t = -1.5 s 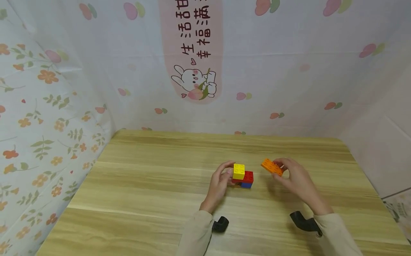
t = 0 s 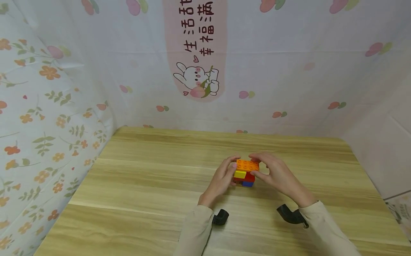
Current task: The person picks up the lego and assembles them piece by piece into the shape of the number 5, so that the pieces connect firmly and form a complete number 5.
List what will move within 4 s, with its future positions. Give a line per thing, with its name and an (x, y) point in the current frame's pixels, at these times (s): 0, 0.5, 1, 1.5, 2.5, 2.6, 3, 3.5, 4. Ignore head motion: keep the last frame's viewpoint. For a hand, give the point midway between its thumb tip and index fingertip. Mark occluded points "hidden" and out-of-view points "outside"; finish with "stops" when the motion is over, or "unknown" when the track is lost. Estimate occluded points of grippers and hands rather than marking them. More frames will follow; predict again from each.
left hand: (241, 160) (242, 163) (242, 163) (243, 164) (243, 164) (243, 164) (242, 163) (238, 176) (242, 174)
right hand: (253, 166) (252, 166) (252, 166) (253, 166) (253, 167) (253, 167) (254, 167) (264, 185) (258, 180)

